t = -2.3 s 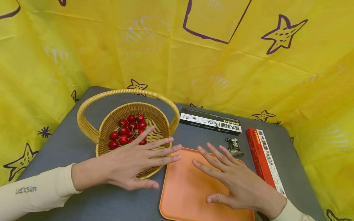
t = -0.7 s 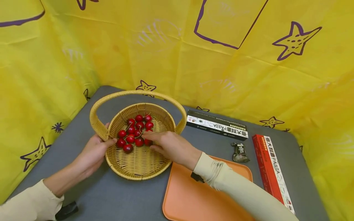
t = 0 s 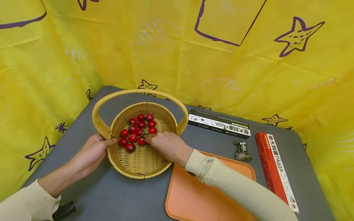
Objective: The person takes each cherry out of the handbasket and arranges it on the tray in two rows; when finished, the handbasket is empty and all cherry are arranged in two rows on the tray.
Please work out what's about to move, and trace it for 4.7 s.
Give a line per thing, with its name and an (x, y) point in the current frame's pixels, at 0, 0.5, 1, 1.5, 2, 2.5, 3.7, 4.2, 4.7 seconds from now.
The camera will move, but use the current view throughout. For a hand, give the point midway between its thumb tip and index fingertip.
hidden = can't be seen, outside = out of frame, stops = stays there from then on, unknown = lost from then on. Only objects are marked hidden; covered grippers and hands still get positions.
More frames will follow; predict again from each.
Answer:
red cherry: (153, 143) (156, 145) (189, 162) (185, 161) (184, 160) (185, 161) hidden hidden hidden
right hand: (149, 146) (153, 148) (187, 165) (184, 164) (182, 163) (186, 158) (125, 151) stops

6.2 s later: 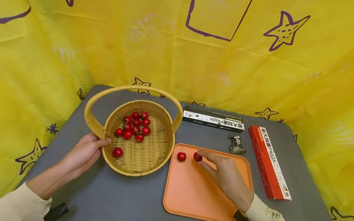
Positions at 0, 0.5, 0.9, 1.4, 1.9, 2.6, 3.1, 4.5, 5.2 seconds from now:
dark red cherry: (197, 157) (194, 160) (193, 161) (190, 161) hidden hidden (192, 161) stops
red cherry: (117, 152) (117, 152) (117, 152) (117, 152) (117, 152) (117, 152) (111, 154) (196, 151) (202, 155)
right hand: (196, 160) (192, 164) (193, 164) (195, 163) (184, 156) (124, 149) (112, 152) (196, 151) (201, 157)

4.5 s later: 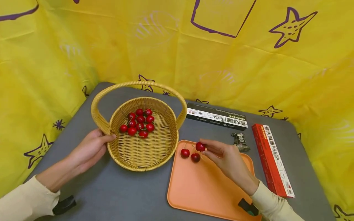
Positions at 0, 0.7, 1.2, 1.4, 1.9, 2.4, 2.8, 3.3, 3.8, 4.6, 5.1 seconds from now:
red cherry: (200, 147) (205, 151) stops
right hand: (200, 148) (204, 154) (205, 154) (205, 154) (206, 155) (205, 154) (205, 148) (158, 137) (138, 135) (138, 140) (142, 141)

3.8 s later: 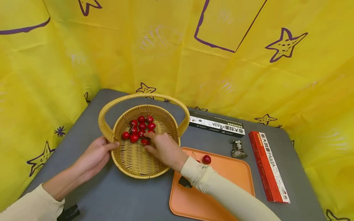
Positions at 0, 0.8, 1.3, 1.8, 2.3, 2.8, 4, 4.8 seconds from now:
red cherry: (145, 141) (142, 144) (149, 146) (205, 145) (219, 158) (217, 161) stops
right hand: (141, 142) (141, 146) (146, 147) (204, 149) (218, 160) (215, 162) (216, 163) (171, 146)

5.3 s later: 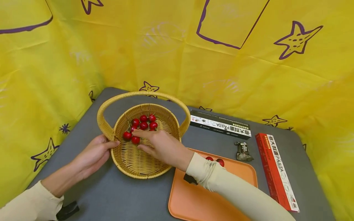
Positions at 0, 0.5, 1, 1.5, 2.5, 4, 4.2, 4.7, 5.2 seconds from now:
red cherry: (136, 140) (135, 140) (135, 140) (135, 142) (213, 145) (229, 166) stops
right hand: (132, 140) (128, 143) (129, 144) (131, 144) (213, 148) (229, 168) (229, 167) (230, 166) (203, 150)

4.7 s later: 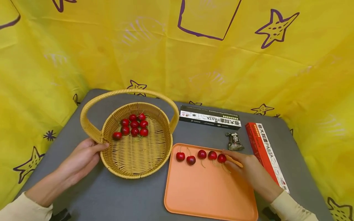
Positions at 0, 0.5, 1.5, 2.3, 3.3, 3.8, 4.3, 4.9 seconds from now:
red cherry: (144, 132) (144, 132) (143, 132) (142, 135) (204, 140) (234, 153) (233, 160) (231, 160)
right hand: (222, 158) (194, 143) (140, 131) (138, 136) (203, 143) (233, 156) (232, 162) (230, 161)

